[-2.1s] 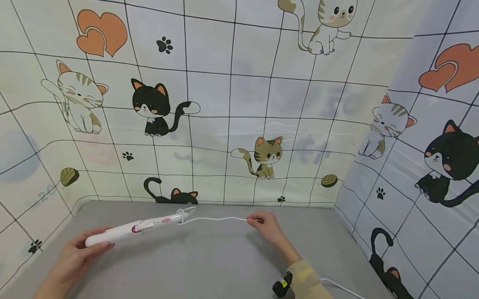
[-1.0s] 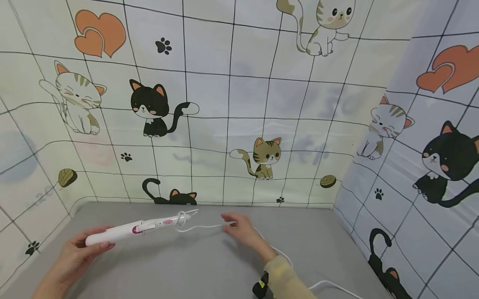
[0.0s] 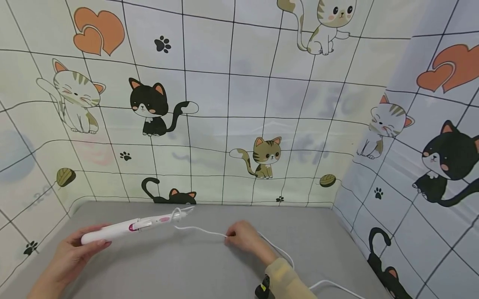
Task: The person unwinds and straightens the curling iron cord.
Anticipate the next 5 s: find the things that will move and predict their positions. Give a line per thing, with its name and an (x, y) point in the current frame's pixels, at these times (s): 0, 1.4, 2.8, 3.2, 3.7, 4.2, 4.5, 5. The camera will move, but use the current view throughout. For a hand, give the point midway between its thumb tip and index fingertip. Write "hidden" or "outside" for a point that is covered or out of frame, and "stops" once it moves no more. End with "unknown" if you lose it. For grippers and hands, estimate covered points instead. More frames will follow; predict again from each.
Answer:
white curling iron with cord: (133, 225) (119, 229) (119, 231) (118, 233) (115, 232) (112, 235) (111, 236) (113, 232)
left hand: (106, 235) (88, 238) (88, 239) (89, 240) (85, 242) stops
right hand: (229, 240) (250, 216) (219, 223) (224, 224) (235, 216) (247, 211) (253, 208) (244, 215)

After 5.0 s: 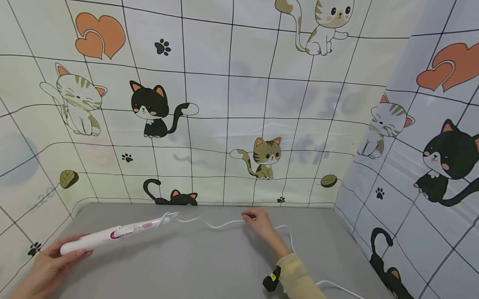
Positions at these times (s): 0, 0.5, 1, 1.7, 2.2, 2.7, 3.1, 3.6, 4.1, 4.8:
white curling iron with cord: (115, 233) (119, 232) (120, 232) (117, 233) (116, 234) (106, 232) (100, 238) (98, 239) (97, 240) (94, 243)
left hand: (85, 242) (89, 240) (88, 240) (88, 242) (87, 243) (77, 243) (69, 249) (66, 248) (64, 247) (59, 245)
right hand: (245, 216) (218, 218) (204, 223) (203, 234) (211, 221) (227, 214) (236, 212) (247, 207) (255, 206) (257, 207)

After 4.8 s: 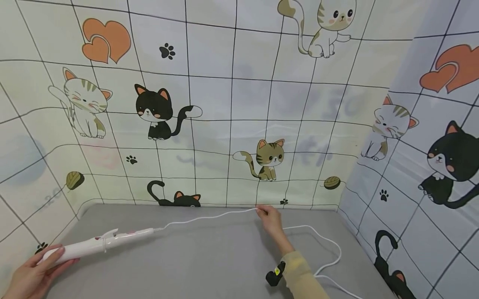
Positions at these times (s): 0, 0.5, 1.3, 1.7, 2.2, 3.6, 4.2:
white curling iron with cord: (99, 243) (102, 245) (103, 241) (105, 239) stops
left hand: (65, 245) (73, 242) (71, 242) (71, 242) (71, 242) (168, 218) (163, 223)
right hand: (260, 209) (258, 212) (253, 219) (250, 221) (248, 222) (329, 234) (315, 235)

